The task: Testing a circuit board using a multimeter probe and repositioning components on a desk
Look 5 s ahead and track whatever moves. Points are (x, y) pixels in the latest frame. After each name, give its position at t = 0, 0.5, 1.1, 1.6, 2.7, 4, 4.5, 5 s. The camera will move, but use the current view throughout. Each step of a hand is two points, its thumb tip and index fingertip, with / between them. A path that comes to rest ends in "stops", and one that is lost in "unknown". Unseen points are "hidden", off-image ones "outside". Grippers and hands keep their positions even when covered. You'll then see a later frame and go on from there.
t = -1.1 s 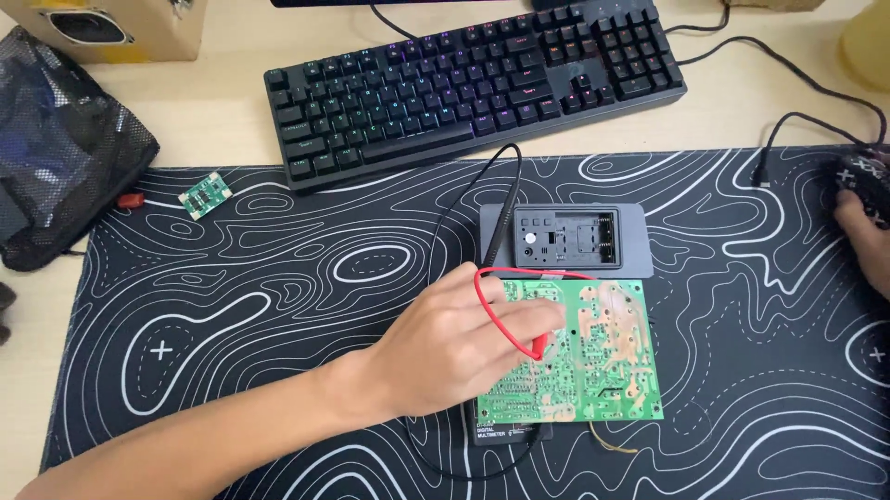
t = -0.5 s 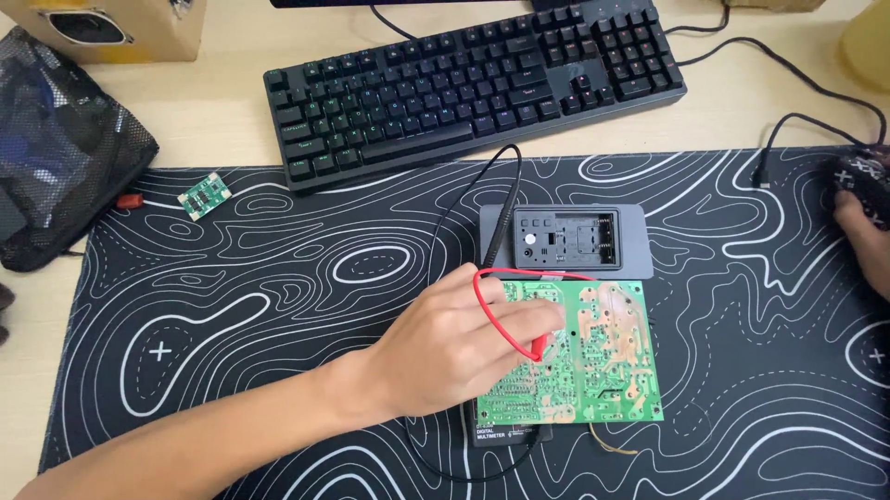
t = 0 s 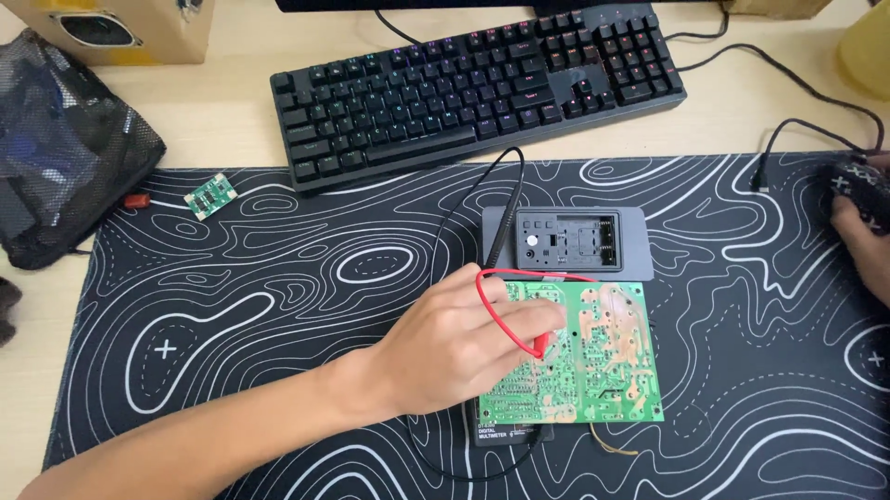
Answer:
red multimeter probe: (542, 343) (569, 327) (598, 329) (621, 333) (583, 309) (595, 315) (644, 327) (679, 313)
black multimeter probe: (498, 243) (501, 243) (501, 248) (508, 243) (462, 246) stops
left hand: (541, 332)/(555, 330) (561, 335)/(562, 311) (554, 347)/(535, 337) (496, 272)/(433, 307) (491, 282)/(459, 317) (490, 282)/(449, 315) stops
right hand: (839, 196)/(861, 162) (818, 200)/(833, 164) (608, 344)/(600, 314) (628, 348)/(614, 334) (600, 323)/(588, 302) (615, 329)/(593, 309) (657, 330)/(646, 326) (690, 310)/(683, 311)

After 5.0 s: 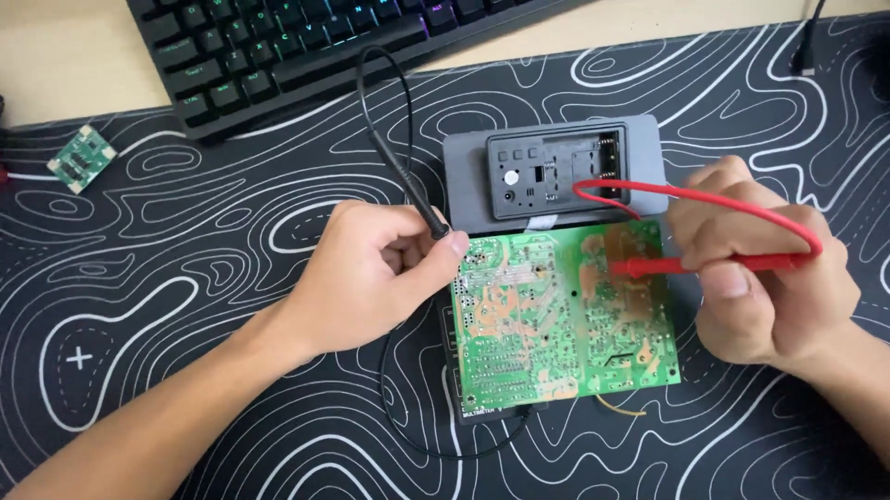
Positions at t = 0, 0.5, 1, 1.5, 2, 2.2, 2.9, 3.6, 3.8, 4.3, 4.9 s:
red multimeter probe: (705, 264) (702, 256) (680, 301) (668, 344) (666, 338) (670, 337) (672, 346) (705, 287) (713, 273) (694, 285) (693, 286)
right hand: (723, 262)/(709, 258) (791, 203)/(707, 284) (643, 283)/(633, 295) (636, 310)/(628, 310) (637, 313)/(627, 308) (643, 351)/(631, 308) (641, 331)/(626, 319) (677, 273)/(654, 272) (683, 252)/(669, 252) (662, 264)/(650, 261) (663, 264)/(647, 260)

